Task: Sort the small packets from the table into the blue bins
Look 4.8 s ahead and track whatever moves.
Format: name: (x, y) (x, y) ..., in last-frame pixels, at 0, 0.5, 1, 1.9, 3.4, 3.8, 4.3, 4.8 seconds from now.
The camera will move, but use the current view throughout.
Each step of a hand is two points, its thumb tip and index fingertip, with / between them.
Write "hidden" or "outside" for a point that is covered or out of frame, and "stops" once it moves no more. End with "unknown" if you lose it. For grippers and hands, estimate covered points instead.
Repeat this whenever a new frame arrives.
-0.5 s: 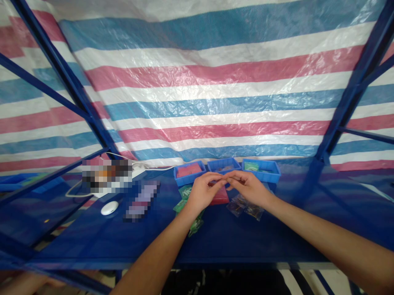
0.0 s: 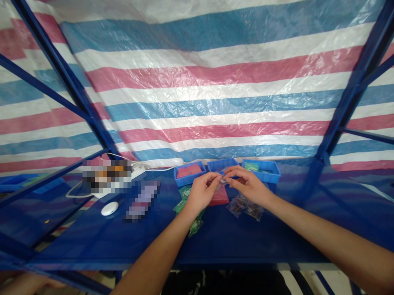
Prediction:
small clear packet of brown parts: (236, 206) (236, 206) (236, 206) (236, 198) (226, 183) stops
left hand: (221, 178)/(224, 179) (218, 177)/(218, 170) (220, 179)/(221, 174) (221, 180)/(222, 177) (225, 184)/(223, 176) (225, 184)/(221, 178) (228, 187)/(224, 179) (229, 188)/(225, 179)
right hand: (228, 181)/(224, 180) (233, 176)/(226, 164) (232, 185)/(225, 180) (238, 200)/(233, 198) (228, 184)/(226, 177) (226, 187)/(224, 180) (228, 188)/(225, 181) (229, 189)/(227, 181)

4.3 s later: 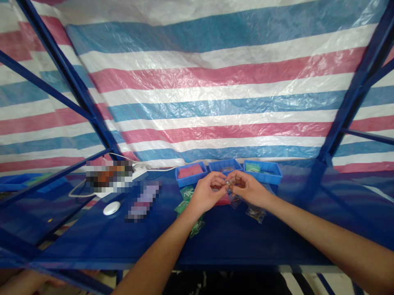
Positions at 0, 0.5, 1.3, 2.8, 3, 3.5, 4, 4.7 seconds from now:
left hand: (230, 187)/(226, 179) (231, 189)/(227, 179) (226, 183)/(222, 175) stops
right hand: (230, 189)/(227, 181) (231, 189)/(228, 181) (229, 182)/(230, 179) (231, 176)/(227, 180) (232, 175)/(233, 174) (229, 183)/(231, 183) (231, 182)/(231, 181) (231, 181)/(226, 179)

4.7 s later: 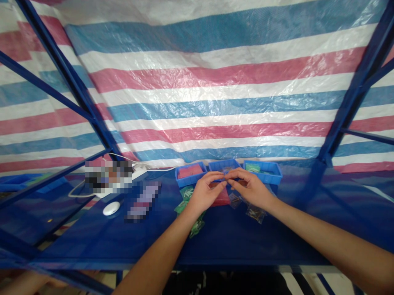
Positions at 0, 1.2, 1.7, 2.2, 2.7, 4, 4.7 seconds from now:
small clear packet of brown parts: (226, 180) (226, 184) (225, 187) (224, 182) (223, 180) (224, 167) hidden
left hand: (226, 183)/(228, 178) (227, 184)/(226, 180) (223, 183)/(226, 182) (228, 185)/(228, 181) (221, 178)/(224, 179) (217, 175)/(210, 163) (218, 176)/(214, 166)
right hand: (231, 181)/(226, 179) (229, 185)/(229, 182) (231, 184)/(227, 181) (230, 182)/(226, 182) (232, 180)/(226, 179) (234, 174)/(229, 171) (234, 186)/(236, 183)

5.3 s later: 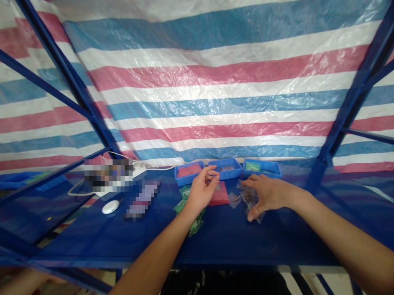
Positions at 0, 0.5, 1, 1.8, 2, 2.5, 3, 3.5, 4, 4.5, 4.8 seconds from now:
clear zip packet of brown parts: (248, 195) (241, 193) (232, 187) (230, 182) (230, 181) (229, 184) (228, 189) (228, 188) stops
clear packet of dark brown parts: (255, 213) (253, 211) (243, 212) stops
left hand: (219, 177)/(217, 168) (219, 177)/(218, 168) (220, 178)/(219, 169) (221, 178)/(220, 171) (220, 178)/(220, 171) (221, 179)/(221, 172) (227, 184)/(229, 182) (229, 189)/(227, 179) (226, 188)/(225, 177) (231, 192)/(228, 177) (233, 194)/(229, 177)
right hand: (254, 221)/(239, 185) (241, 207)/(232, 190) (235, 187)/(226, 181) (238, 181)/(229, 169) (236, 181)/(230, 169) (233, 178)/(231, 178) (228, 187)/(229, 186) (228, 186)/(227, 181) (228, 186)/(227, 178) (232, 190)/(228, 183) (231, 191)/(227, 184)

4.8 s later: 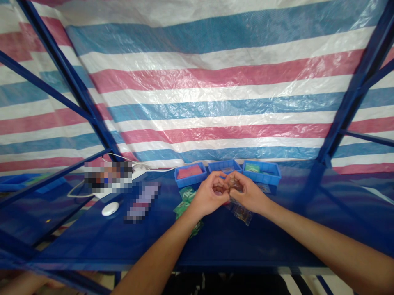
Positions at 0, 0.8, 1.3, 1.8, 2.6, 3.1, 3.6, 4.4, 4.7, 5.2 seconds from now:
left hand: (232, 196)/(228, 179) (228, 185)/(223, 177) (226, 184)/(220, 178) (227, 186)/(222, 176) (225, 184)/(225, 181) (226, 184)/(223, 178) (226, 185)/(225, 180) stops
right hand: (231, 192)/(227, 185) (226, 185)/(226, 181) (226, 185)/(227, 181) (228, 184)/(230, 181) (229, 180)/(228, 180) (227, 185)/(225, 182) (228, 184)/(227, 183) (231, 180)/(227, 179) stops

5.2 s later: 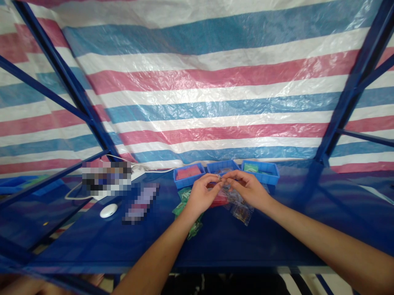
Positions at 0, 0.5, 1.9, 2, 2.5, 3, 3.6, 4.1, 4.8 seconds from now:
left hand: (224, 183)/(225, 183) (220, 181)/(221, 183) (220, 182)/(220, 177) (221, 183)/(221, 174) (223, 184)/(223, 182) (227, 190)/(229, 191) (226, 187)/(227, 188) stops
right hand: (228, 181)/(223, 178) (227, 185)/(222, 183) (232, 181)/(229, 181) (232, 179)/(230, 180) (228, 183)/(227, 182) (228, 188)/(228, 188) (227, 184)/(225, 183) (227, 185)/(225, 178) (227, 183)/(226, 175)

